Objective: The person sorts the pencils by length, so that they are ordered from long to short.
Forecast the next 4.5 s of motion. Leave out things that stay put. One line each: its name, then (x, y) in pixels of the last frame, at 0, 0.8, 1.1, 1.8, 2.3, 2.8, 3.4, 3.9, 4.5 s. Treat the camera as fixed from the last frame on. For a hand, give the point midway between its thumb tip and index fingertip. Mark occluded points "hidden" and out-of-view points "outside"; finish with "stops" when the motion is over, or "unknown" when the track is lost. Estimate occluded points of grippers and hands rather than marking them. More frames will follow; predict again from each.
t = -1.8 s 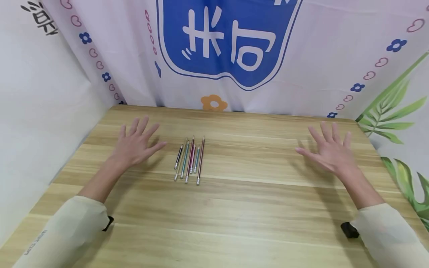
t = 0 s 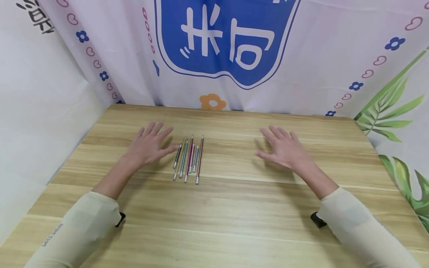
right hand: (253, 140) (232, 147) (226, 148) (211, 152) (204, 152) (200, 154) (193, 158) stops

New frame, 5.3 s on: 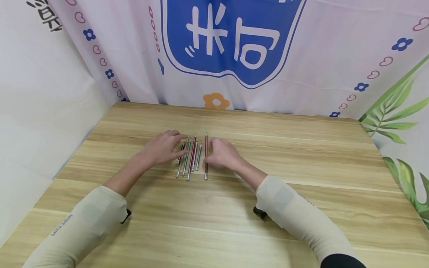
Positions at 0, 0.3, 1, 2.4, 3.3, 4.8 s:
long red striped pencil: (206, 156) (210, 154) (216, 152) (225, 149) (235, 149) (248, 146)
left hand: (182, 144) (181, 144) (181, 144) (186, 146) (187, 148) (187, 156)
right hand: (201, 155) (203, 151) (209, 151) (216, 145) (226, 144) (241, 142)

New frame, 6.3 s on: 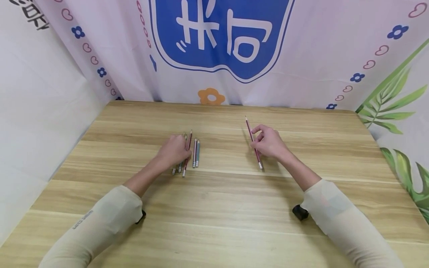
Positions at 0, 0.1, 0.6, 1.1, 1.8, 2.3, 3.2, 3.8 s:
long red striped pencil: (254, 144) (254, 144) (254, 142) (255, 143) (260, 144) (266, 147) (276, 148) (279, 149)
long red striped pencil: (188, 153) (188, 153) (187, 152) (189, 144) (196, 141) (203, 143) (219, 145) (224, 147)
left hand: (181, 156) (180, 155) (181, 153) (183, 149) (190, 139) (198, 141) (215, 144) (220, 145)
right hand: (246, 139) (246, 139) (247, 138) (247, 139) (253, 140) (258, 142) (268, 144) (271, 145)

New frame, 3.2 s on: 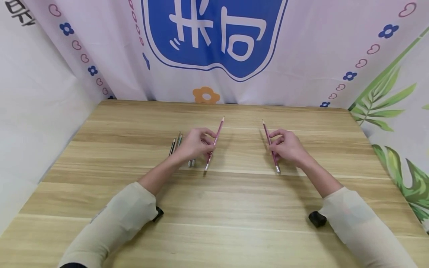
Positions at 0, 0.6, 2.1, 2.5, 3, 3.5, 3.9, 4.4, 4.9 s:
long red striped pencil: (271, 147) (274, 148) (281, 151) (284, 151) (285, 153) (288, 152) stops
long red striped pencil: (214, 144) (219, 146) (233, 146) (236, 147) (243, 148) (248, 148) (250, 148) (252, 149) (253, 150)
left hand: (210, 143) (215, 144) (228, 145) (232, 146) (239, 148) (243, 147) (245, 148) (246, 149) (249, 149)
right hand: (263, 143) (266, 144) (274, 147) (277, 148) (277, 149) (279, 150) (281, 151) stops

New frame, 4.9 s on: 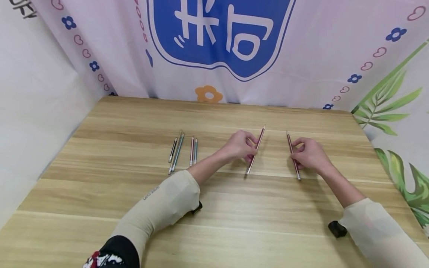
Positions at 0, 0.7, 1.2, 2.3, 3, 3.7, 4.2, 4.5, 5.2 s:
long red striped pencil: (256, 150) (263, 151) (268, 152) (276, 152) (280, 153) stops
left hand: (251, 150) (258, 150) (264, 151) (271, 151) (276, 152) stops

